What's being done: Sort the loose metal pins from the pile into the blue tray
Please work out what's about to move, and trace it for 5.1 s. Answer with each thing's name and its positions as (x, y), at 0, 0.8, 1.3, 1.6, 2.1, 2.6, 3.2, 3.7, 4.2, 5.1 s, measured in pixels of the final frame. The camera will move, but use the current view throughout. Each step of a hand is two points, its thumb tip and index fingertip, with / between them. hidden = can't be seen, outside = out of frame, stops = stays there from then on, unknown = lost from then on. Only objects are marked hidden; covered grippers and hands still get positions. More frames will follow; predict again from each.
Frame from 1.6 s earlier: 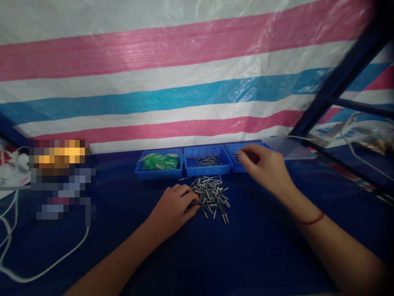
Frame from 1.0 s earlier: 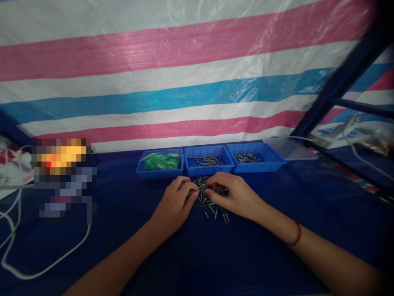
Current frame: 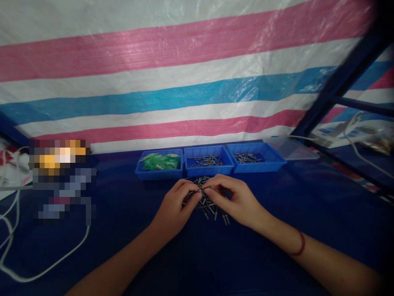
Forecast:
silver metal pin: (201, 189) (230, 153) hidden hidden hidden hidden hidden hidden hidden hidden
left hand: (200, 196)/(202, 195) (203, 205)/(203, 191) (193, 200)/(195, 195) (189, 194)/(192, 192) (195, 191)/(197, 186) (201, 195)/(204, 189) (199, 193)/(200, 193) (199, 196)/(199, 183) (205, 217)/(207, 211) (199, 193)/(201, 194)
right hand: (208, 191)/(204, 192) (237, 158)/(233, 158) (259, 147)/(259, 146) (227, 167)/(224, 166) (205, 188)/(203, 188) (207, 188)/(205, 190) (208, 190)/(205, 190) (211, 187)/(206, 189) (271, 145)/(273, 143) (203, 203)/(202, 203)

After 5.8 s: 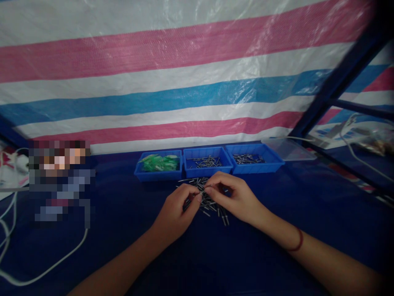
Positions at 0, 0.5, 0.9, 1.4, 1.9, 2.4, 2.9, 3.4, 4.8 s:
silver metal pin: (202, 192) (202, 191) (200, 190) (218, 167) hidden hidden hidden hidden hidden
left hand: (200, 197)/(201, 200) (200, 197)/(201, 196) (197, 195)/(198, 196) (197, 197)/(199, 192) (201, 212)/(204, 210) (198, 201)/(200, 201) (198, 196)/(196, 189) (197, 195)/(194, 185) (190, 197)/(191, 197)
right hand: (208, 189)/(207, 191) (208, 189)/(205, 191) (208, 192)/(205, 192) (225, 171)/(221, 172) (259, 147)/(259, 145) (208, 199)/(208, 201) (200, 203)/(204, 209) (201, 200)/(201, 205) (262, 149)/(262, 144)

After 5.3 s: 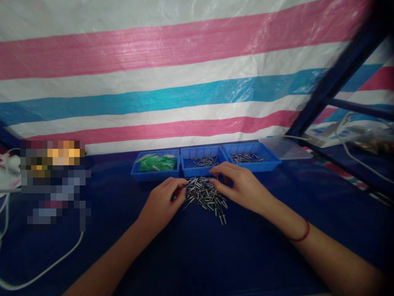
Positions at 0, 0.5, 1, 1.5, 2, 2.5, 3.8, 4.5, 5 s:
silver metal pin: (187, 185) (195, 191) (197, 192) (198, 192) (200, 192) hidden hidden hidden hidden
left hand: (185, 191)/(190, 185) (191, 193)/(190, 181) (194, 194)/(195, 195) (194, 194)/(196, 193) (195, 195)/(196, 196) (188, 202)/(189, 194) (194, 194)/(196, 189) (195, 197)/(198, 197) (195, 196)/(195, 191)
right hand: (213, 181)/(209, 176) (202, 195)/(201, 198) (200, 197)/(197, 199) (200, 198)/(199, 199) (202, 196)/(203, 196) (257, 146)/(255, 144) (200, 197)/(198, 198) (202, 193)/(201, 195) (203, 193)/(199, 196)

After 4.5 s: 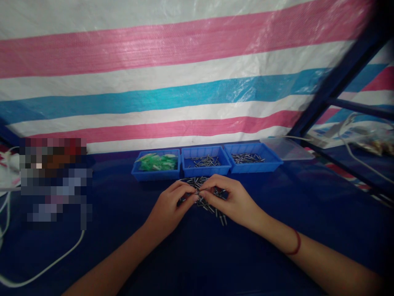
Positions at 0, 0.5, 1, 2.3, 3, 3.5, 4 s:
silver metal pin: (188, 220) (188, 220) (188, 220) hidden (197, 196) (199, 195) (229, 158)
left hand: (196, 197)/(199, 197) (196, 196)/(196, 191) (170, 223)/(161, 216) (192, 201)/(193, 203) (197, 198)/(201, 201) (198, 200)/(198, 202) (187, 192)/(187, 187)
right hand: (203, 193)/(201, 195) (204, 193)/(200, 196) (256, 150)/(258, 152) (203, 194)/(201, 194) (201, 196)/(201, 199) (203, 195)/(202, 196) (232, 163)/(232, 165)

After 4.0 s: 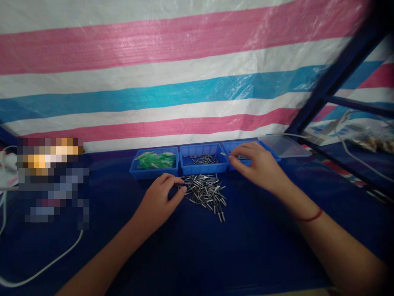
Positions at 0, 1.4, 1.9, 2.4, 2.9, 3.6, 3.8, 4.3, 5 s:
left hand: (185, 189)/(186, 185) (198, 198)/(201, 187) (197, 199)/(198, 186) (189, 196)/(191, 194) (194, 191)/(195, 191) (194, 192)/(198, 192) (193, 192)/(198, 193) (195, 193)/(198, 192) (192, 205)/(194, 203)
right hand: (230, 160)/(230, 163) (210, 171)/(203, 160) (211, 171)/(200, 165) (210, 184)/(205, 183) (199, 197)/(197, 195) (197, 198)/(197, 201) (198, 197)/(199, 200) (205, 191)/(205, 192) (242, 150)/(241, 149)

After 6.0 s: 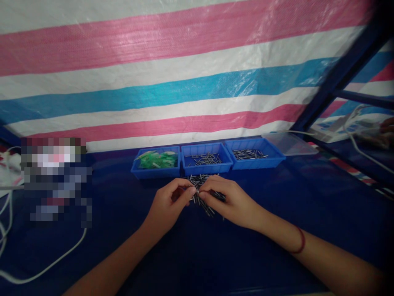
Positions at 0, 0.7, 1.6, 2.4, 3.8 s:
silver metal pin: hidden hidden hidden (196, 187) (231, 148)
left hand: (194, 191)/(194, 191) (194, 192)/(195, 190) (191, 199)/(194, 197) (193, 192)/(195, 185) (193, 201)/(196, 193)
right hand: (202, 195)/(201, 202) (204, 194)/(202, 198) (252, 144)/(259, 131) (205, 185)/(203, 181) (238, 154)/(234, 154)

